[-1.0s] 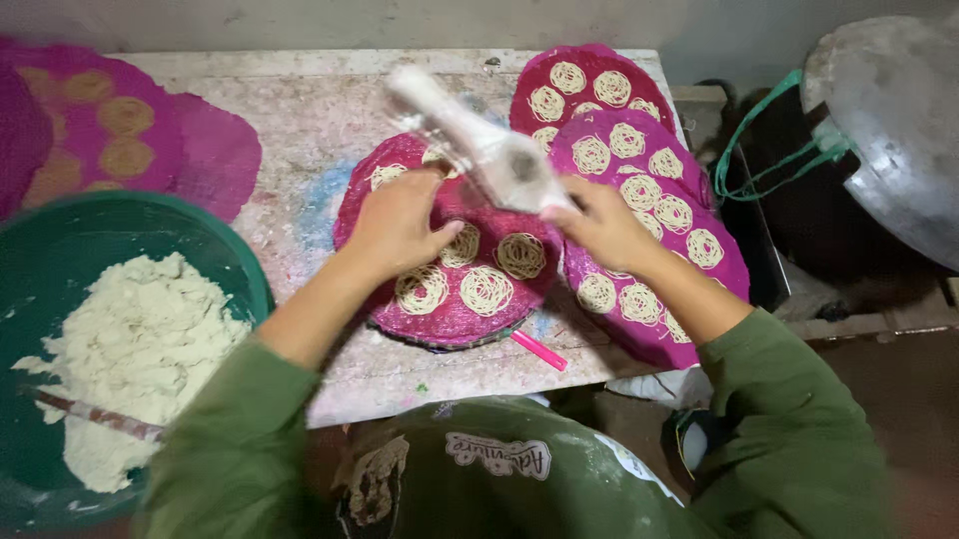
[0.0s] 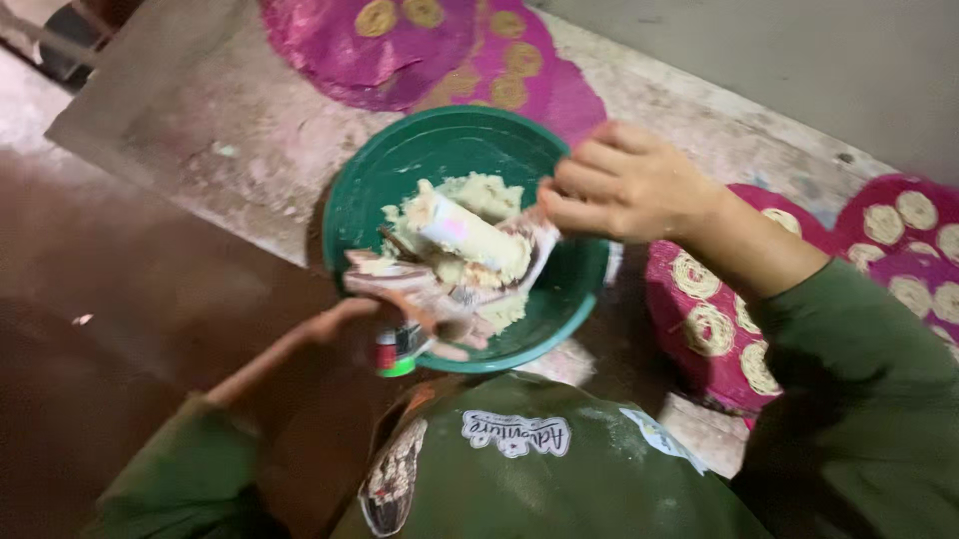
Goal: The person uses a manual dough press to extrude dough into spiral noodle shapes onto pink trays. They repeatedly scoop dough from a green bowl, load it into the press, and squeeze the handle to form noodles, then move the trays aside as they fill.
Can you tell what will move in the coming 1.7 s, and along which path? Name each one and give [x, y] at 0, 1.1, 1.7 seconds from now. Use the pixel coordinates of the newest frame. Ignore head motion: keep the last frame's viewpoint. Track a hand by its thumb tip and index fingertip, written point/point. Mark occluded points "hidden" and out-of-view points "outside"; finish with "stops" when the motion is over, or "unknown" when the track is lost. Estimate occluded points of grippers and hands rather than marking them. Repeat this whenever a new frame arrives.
manual dough press: [450, 277] [341, 206] [441, 234]
flat dough spatula: [396, 243] [482, 304] [478, 219]
left hand: [390, 320]/[422, 299] [377, 206]/[341, 167] [453, 252]/[447, 195]
right hand: [546, 196]/[546, 191] [522, 328]/[521, 323] [507, 221]/[528, 224]

